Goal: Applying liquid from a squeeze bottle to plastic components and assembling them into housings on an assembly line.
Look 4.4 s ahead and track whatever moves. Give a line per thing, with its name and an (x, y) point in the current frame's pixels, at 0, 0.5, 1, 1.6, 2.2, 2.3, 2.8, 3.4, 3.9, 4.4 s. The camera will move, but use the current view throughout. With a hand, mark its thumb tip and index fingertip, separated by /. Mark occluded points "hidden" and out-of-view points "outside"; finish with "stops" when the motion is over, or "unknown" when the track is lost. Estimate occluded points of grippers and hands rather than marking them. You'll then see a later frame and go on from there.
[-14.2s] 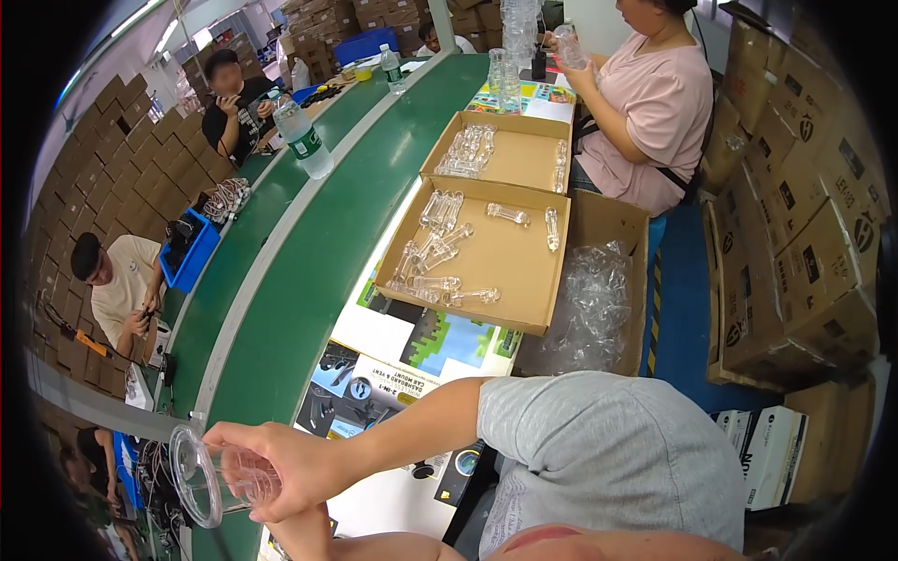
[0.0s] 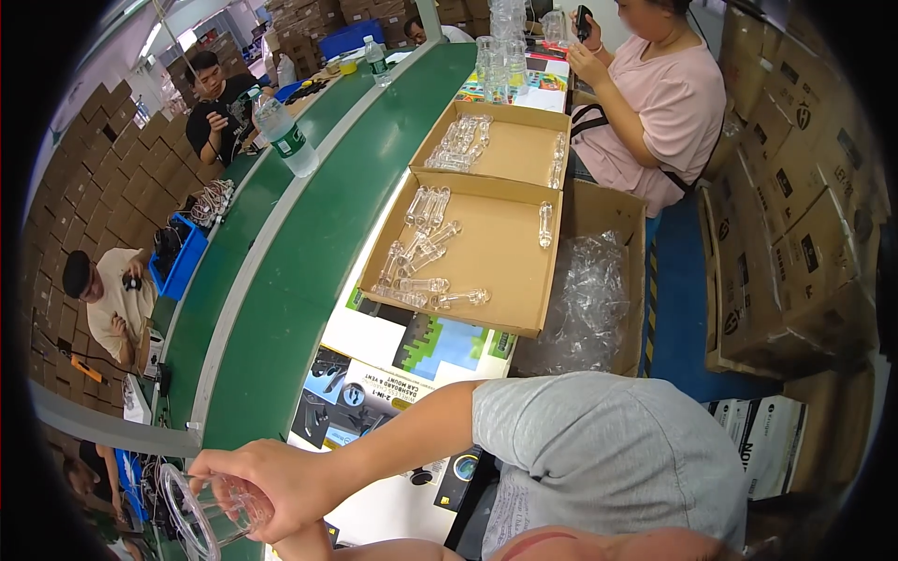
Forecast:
clear plastic cup-shaped housing: (213, 511) (243, 473) (223, 478) (324, 427) (335, 411) (333, 408) (336, 401) (254, 330) (312, 397) (322, 390)
right hand: (265, 532)/(202, 482) (274, 502)/(212, 464) (235, 498)/(178, 422) (391, 549)/(370, 560) (372, 539)/(369, 558) (369, 538)/(368, 557) (347, 526)/(334, 540) (292, 366)/(250, 357) (332, 426)/(323, 417) (344, 419)/(335, 410)

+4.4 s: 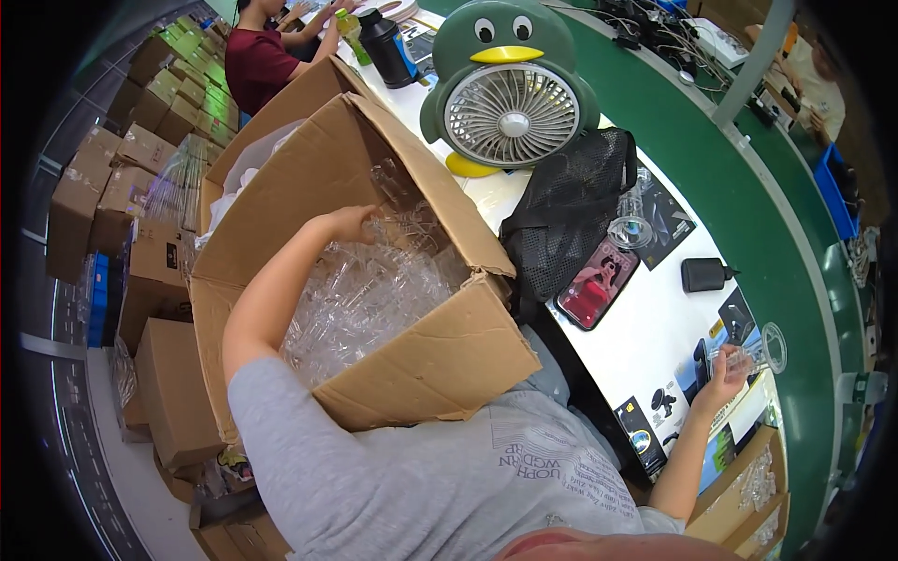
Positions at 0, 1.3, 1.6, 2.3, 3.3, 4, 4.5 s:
clear plastic cup-shaped housing: (752, 356) (753, 355) (752, 353) (748, 349) (749, 342) (747, 333) (745, 332)
bunch of clear plastic housings: (400, 227) (403, 224) (394, 220) (368, 217) (652, 153) (703, 188) (688, 198)
left hand: (371, 241)/(381, 211) (375, 238)/(383, 220) (369, 225)/(372, 202) (368, 194)/(378, 180) (550, 148)/(593, 141) (691, 171)/(696, 161) (672, 196)/(678, 198)

